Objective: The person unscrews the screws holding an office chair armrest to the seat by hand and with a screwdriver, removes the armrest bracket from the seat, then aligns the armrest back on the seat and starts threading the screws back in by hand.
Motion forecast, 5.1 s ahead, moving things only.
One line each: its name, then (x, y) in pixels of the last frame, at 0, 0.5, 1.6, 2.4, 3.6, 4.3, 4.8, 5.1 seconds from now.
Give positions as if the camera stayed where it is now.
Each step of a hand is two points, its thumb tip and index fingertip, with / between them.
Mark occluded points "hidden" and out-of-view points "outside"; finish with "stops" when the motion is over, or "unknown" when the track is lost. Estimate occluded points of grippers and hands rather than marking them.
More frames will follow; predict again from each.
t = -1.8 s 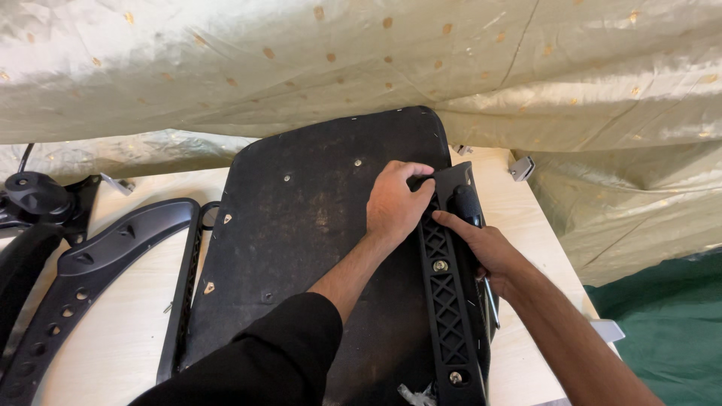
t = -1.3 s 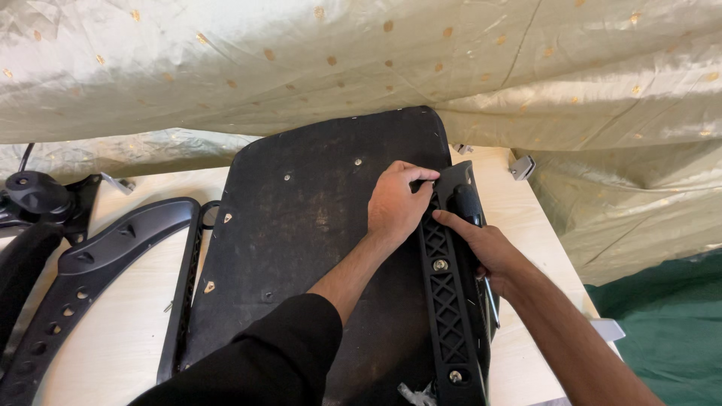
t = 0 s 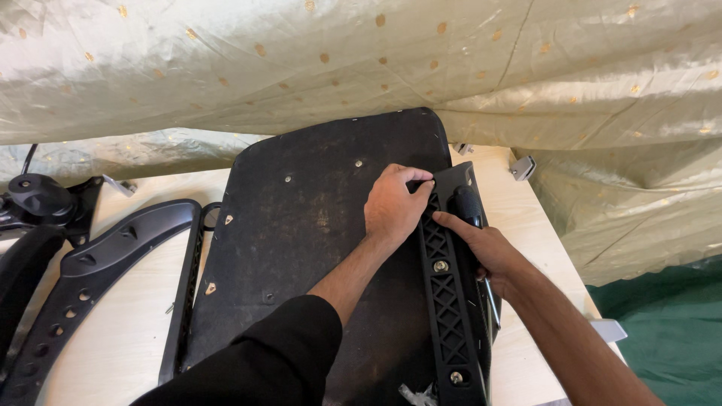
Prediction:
black-handled screwdriver: (473, 220) (472, 220) (472, 219) (473, 220) (475, 225) (439, 208) (379, 166) (371, 140)
left hand: (430, 184)/(428, 181) (431, 184)/(427, 185) (434, 182)/(427, 183) (433, 186)/(422, 185) (428, 210)/(408, 186) (427, 195)/(441, 204) (383, 157)/(375, 157) (371, 127)/(356, 125)
right hand: (439, 218)/(443, 248) (438, 219)/(442, 248) (442, 216)/(447, 248) (442, 216)/(446, 248) (452, 220)/(451, 252) (459, 196)/(448, 196) (428, 211)/(424, 227) (431, 212)/(430, 228)

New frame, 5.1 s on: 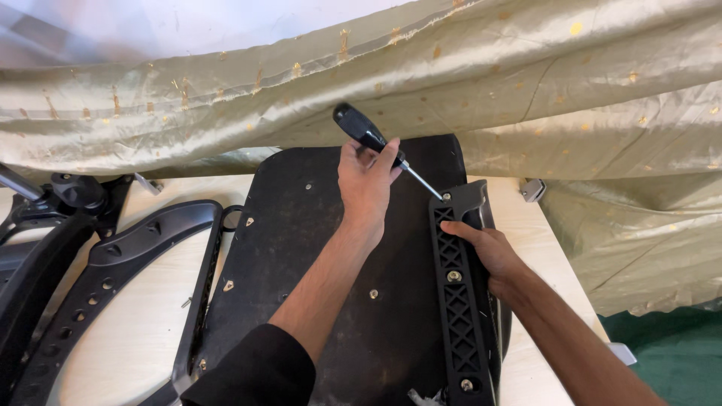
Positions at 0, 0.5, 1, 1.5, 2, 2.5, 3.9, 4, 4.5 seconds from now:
black-handled screwdriver: (393, 155) (407, 144) (413, 142) (422, 140) (446, 129) (442, 125) (431, 187) (430, 186) (433, 192)
left hand: (394, 143)/(378, 140) (412, 135)/(390, 126) (418, 136)/(397, 121) (442, 133)/(418, 126) (457, 130)/(442, 102) (457, 130)/(441, 98) (452, 198)/(432, 201) (451, 198)/(432, 200) (449, 199)/(438, 201)

